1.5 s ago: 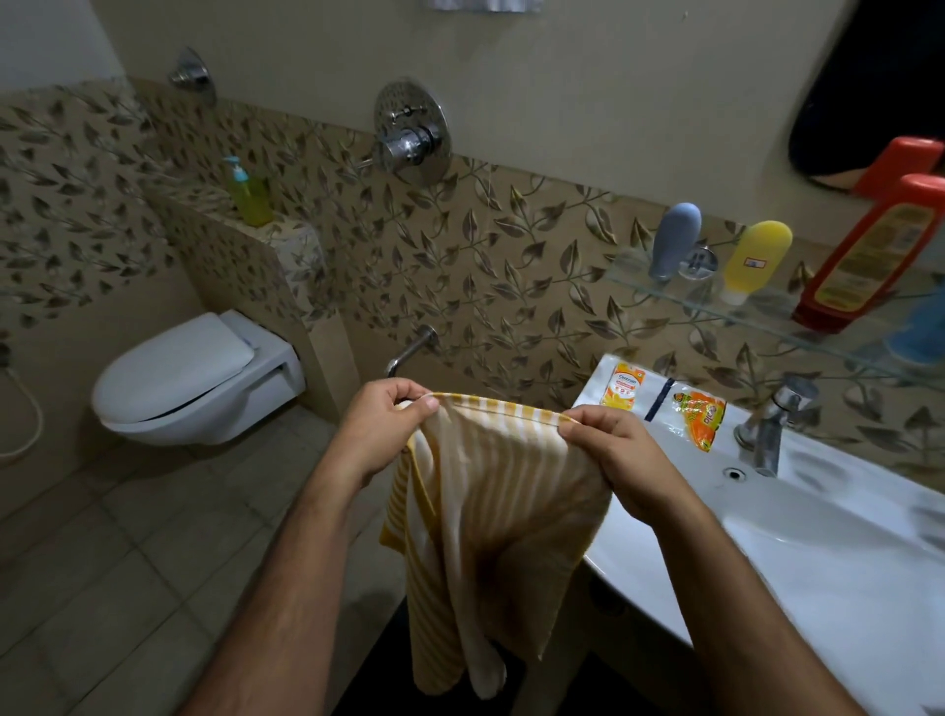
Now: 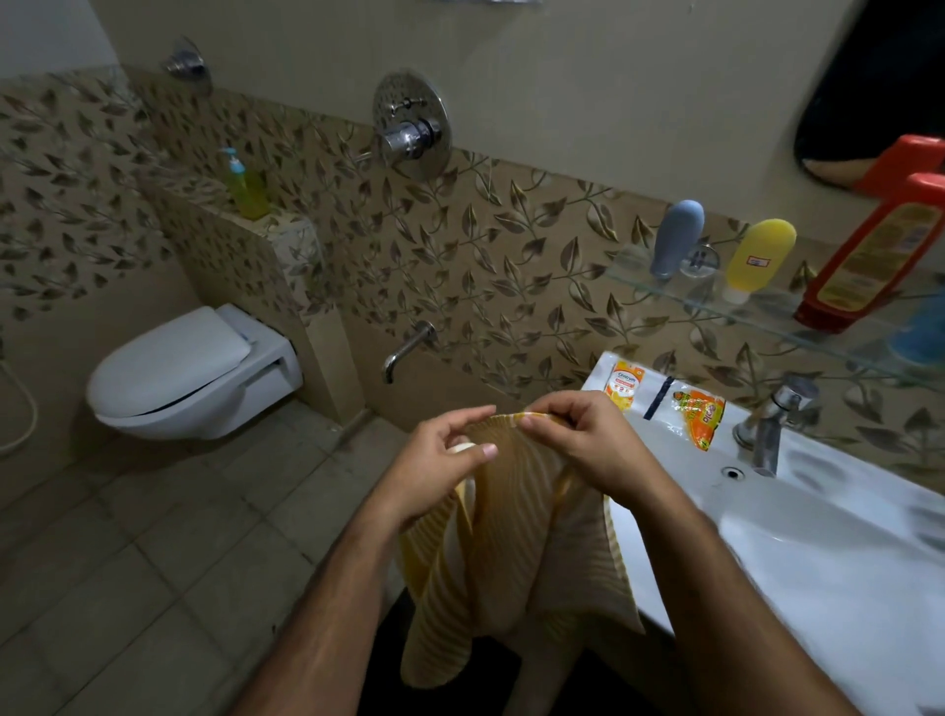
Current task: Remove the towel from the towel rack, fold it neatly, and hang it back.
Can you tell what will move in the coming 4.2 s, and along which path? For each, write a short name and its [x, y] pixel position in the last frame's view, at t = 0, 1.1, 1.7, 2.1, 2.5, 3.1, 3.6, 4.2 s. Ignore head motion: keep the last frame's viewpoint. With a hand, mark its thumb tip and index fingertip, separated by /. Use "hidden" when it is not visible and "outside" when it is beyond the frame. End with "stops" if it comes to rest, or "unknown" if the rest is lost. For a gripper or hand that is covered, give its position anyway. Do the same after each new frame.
yellow and white striped towel: [505, 539] [516, 537] [514, 541] [512, 553] [531, 548] [537, 562] [511, 559] [501, 564]
left hand: [493, 447]/[495, 409] [493, 443]/[501, 402] [467, 415]/[472, 420] [525, 433]/[536, 422] [487, 419]/[489, 425] [508, 425]/[517, 425] [504, 419]/[510, 423] [508, 435]/[518, 432]
right hand: [518, 418]/[515, 426] [533, 412]/[531, 427] [549, 430]/[564, 445] [525, 427]/[535, 441] [577, 421]/[565, 399] [555, 439]/[553, 425] [603, 460]/[561, 435] [560, 459]/[556, 459]

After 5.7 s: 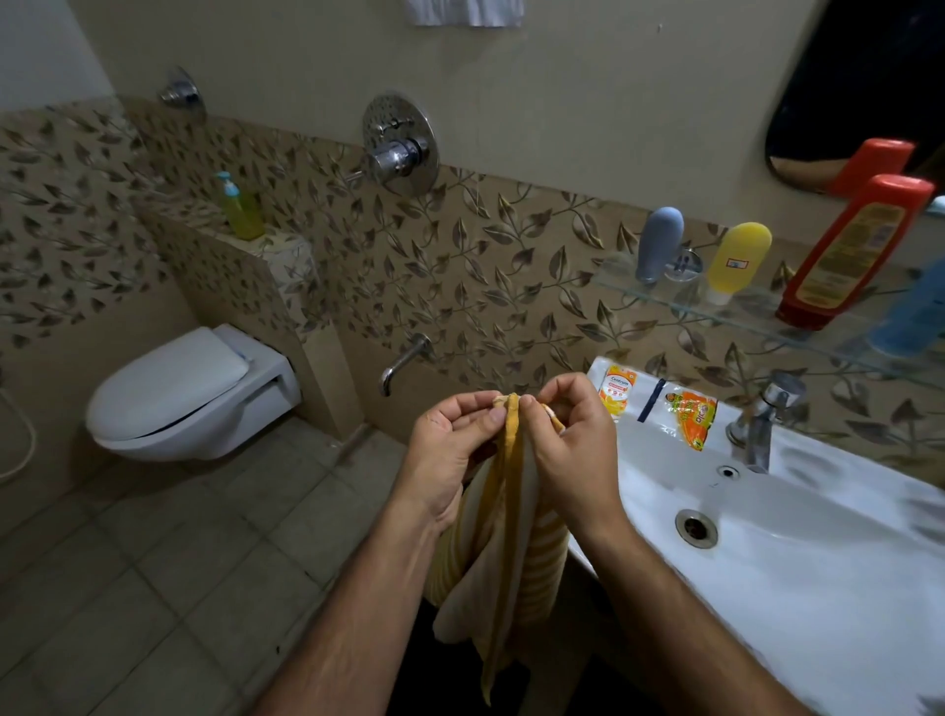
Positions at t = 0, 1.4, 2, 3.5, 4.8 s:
yellow and white striped towel: [499, 543] [489, 544] [496, 556] [454, 511] [384, 497]
left hand: [507, 413]/[502, 397] [505, 410]/[511, 398] [492, 411]/[497, 402] [357, 370]/[358, 364] [302, 294]/[302, 297]
right hand: [525, 397]/[536, 404] [502, 405]/[504, 419] [489, 449]/[482, 441] [509, 437]/[518, 446] [452, 434]/[475, 449]

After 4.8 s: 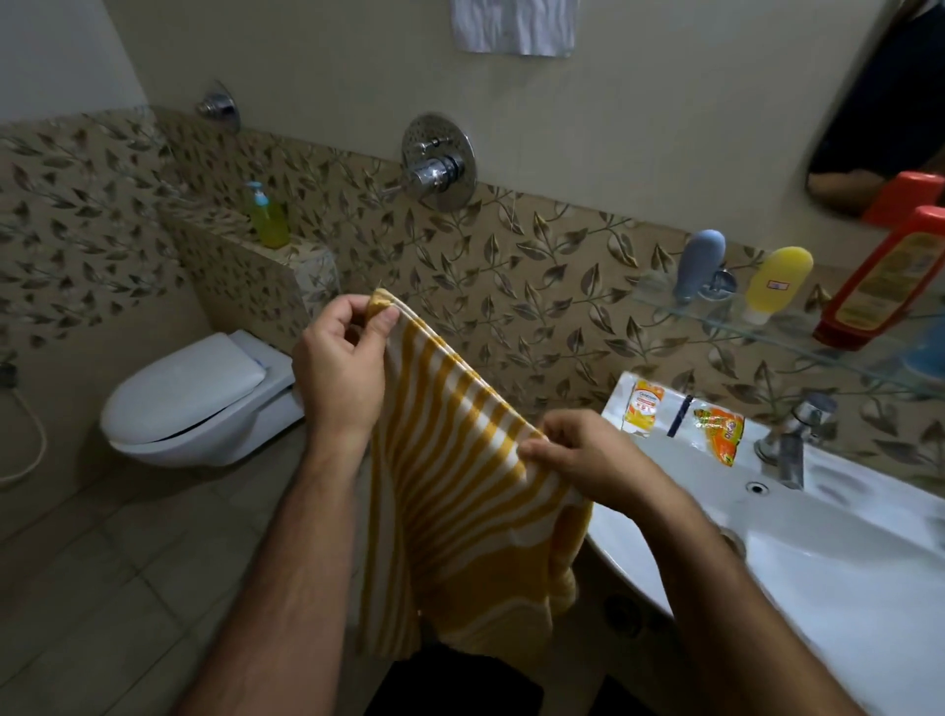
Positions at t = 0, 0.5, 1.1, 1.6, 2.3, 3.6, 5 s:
yellow and white striped towel: [461, 502] [452, 504] [523, 556] [505, 555] [482, 548] [531, 563] [492, 536]
left hand: [389, 303]/[388, 306] [385, 306]/[383, 304] [420, 411]/[418, 426] [498, 438]/[503, 369] [464, 384]/[480, 376] [446, 454]/[435, 417] [435, 398]/[443, 388]
right hand: [518, 442]/[542, 457] [521, 445]/[542, 458] [544, 401]/[556, 424] [508, 433]/[524, 438] [491, 476]/[495, 460] [552, 407]/[556, 419] [534, 464]/[542, 477]

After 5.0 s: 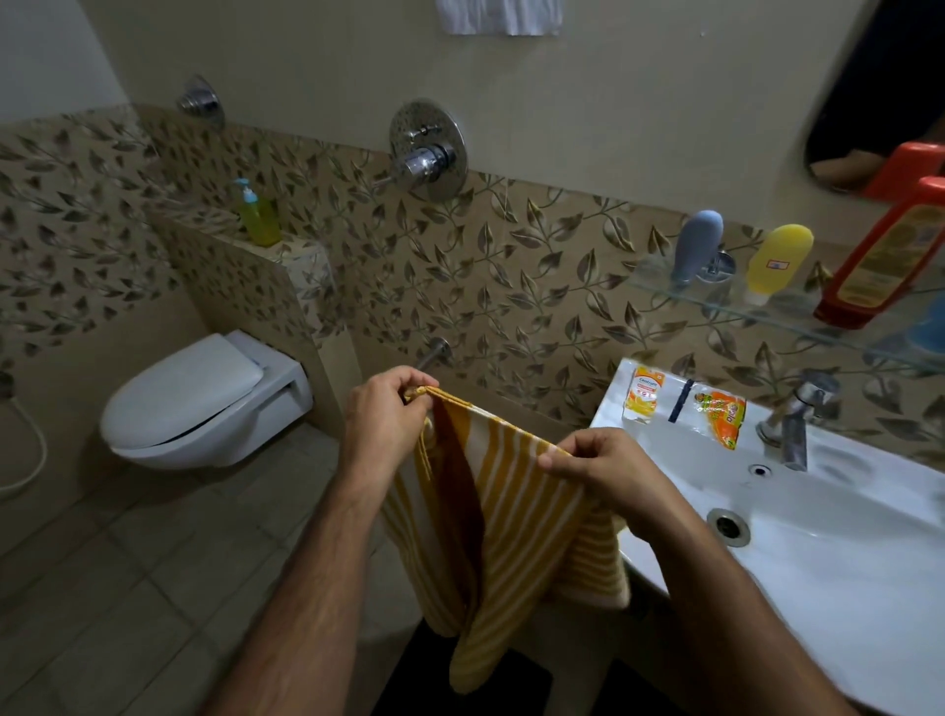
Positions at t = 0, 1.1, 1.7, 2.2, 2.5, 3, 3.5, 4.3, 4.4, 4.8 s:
yellow and white striped towel: [495, 531] [522, 567] [537, 518] [532, 524] [551, 551] [558, 577] [501, 535] [530, 542] [535, 546] [526, 582]
left hand: [431, 394]/[439, 383] [534, 446]/[546, 435] [521, 384]/[533, 382] [507, 379]/[515, 375] [503, 424]/[509, 418] [527, 453]/[531, 403] [490, 414]/[501, 409] [457, 431]/[463, 417] [470, 444]/[467, 412] [515, 453]/[529, 435]
right hand: [534, 457]/[543, 470] [542, 434]/[543, 436] [569, 432]/[578, 437] [587, 421]/[588, 428] [592, 407]/[589, 423] [539, 425]/[549, 439] [565, 451]/[583, 460] [546, 407]/[547, 421] [546, 408]/[552, 426] [521, 438]/[522, 447]

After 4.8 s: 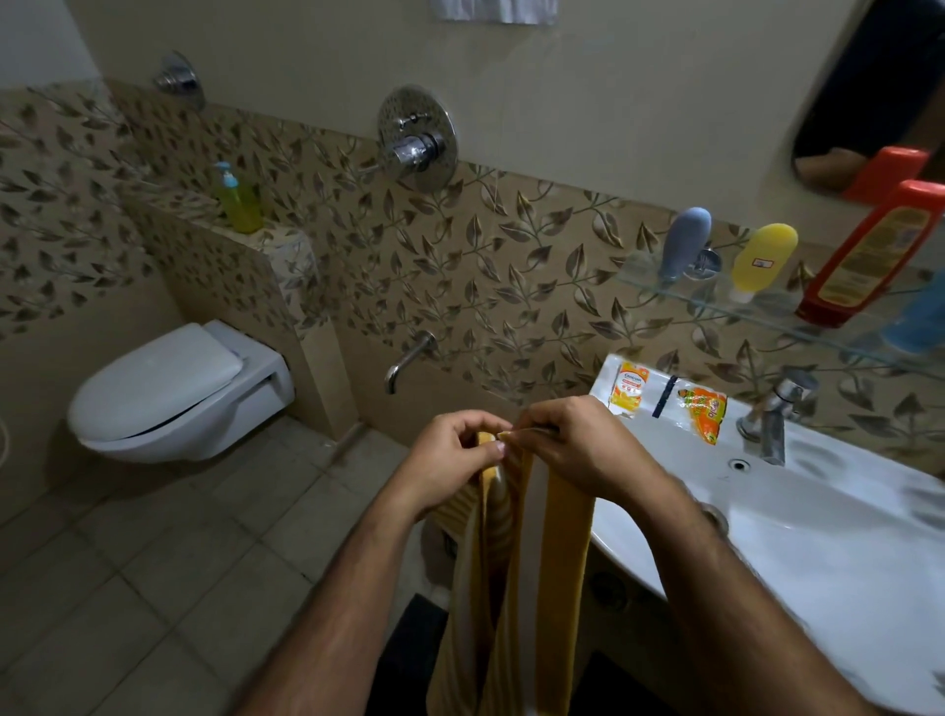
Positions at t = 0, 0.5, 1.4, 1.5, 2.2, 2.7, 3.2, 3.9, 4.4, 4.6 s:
yellow and white striped towel: [514, 576] [495, 544] [516, 552] [511, 554] [500, 543] [544, 561] [514, 546] [476, 491] [484, 467] [482, 457]
left hand: [504, 447]/[518, 428] [481, 424]/[488, 421] [460, 420]/[448, 413] [462, 415]/[452, 411] [512, 419]/[507, 418] [519, 418]/[525, 417] [533, 415]/[532, 405] [439, 338]/[445, 331] [415, 314]/[416, 307] [417, 311]/[418, 302]
right hand: [511, 431]/[512, 440] [545, 443]/[560, 460] [570, 437]/[547, 408] [561, 434]/[547, 417] [510, 432]/[519, 426] [520, 425]/[532, 422] [524, 413]/[540, 376] [529, 485]/[536, 473] [571, 420]/[588, 463] [606, 442]/[615, 449]

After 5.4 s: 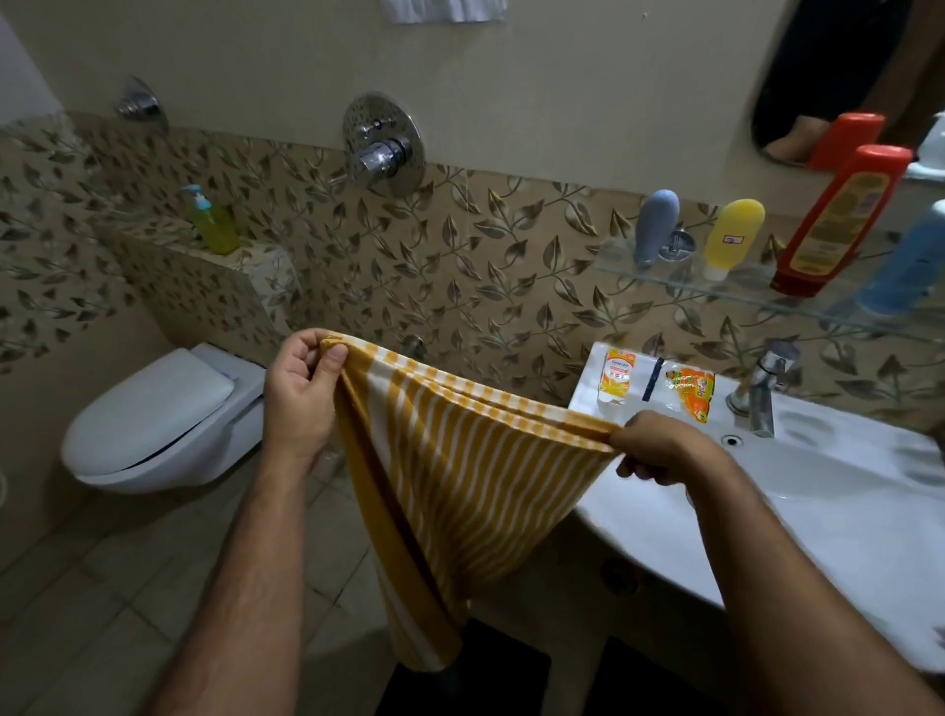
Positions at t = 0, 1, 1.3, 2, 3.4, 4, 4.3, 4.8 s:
yellow and white striped towel: [450, 480] [442, 475] [440, 467] [475, 484] [498, 412] [523, 416] [514, 411] [515, 434]
left hand: [338, 343]/[336, 334] [283, 373]/[280, 365] [268, 360]/[269, 353] [293, 339]/[303, 339] [395, 299]/[417, 305] [407, 268]/[430, 278] [395, 279]/[414, 288] [358, 293]/[376, 310]
right hand: [618, 446]/[618, 462] [580, 412]/[572, 396] [581, 362]/[577, 378] [555, 348]/[540, 343] [641, 274]/[626, 283] [646, 315]/[611, 333] [639, 366]/[603, 356] [661, 340]/[618, 337]

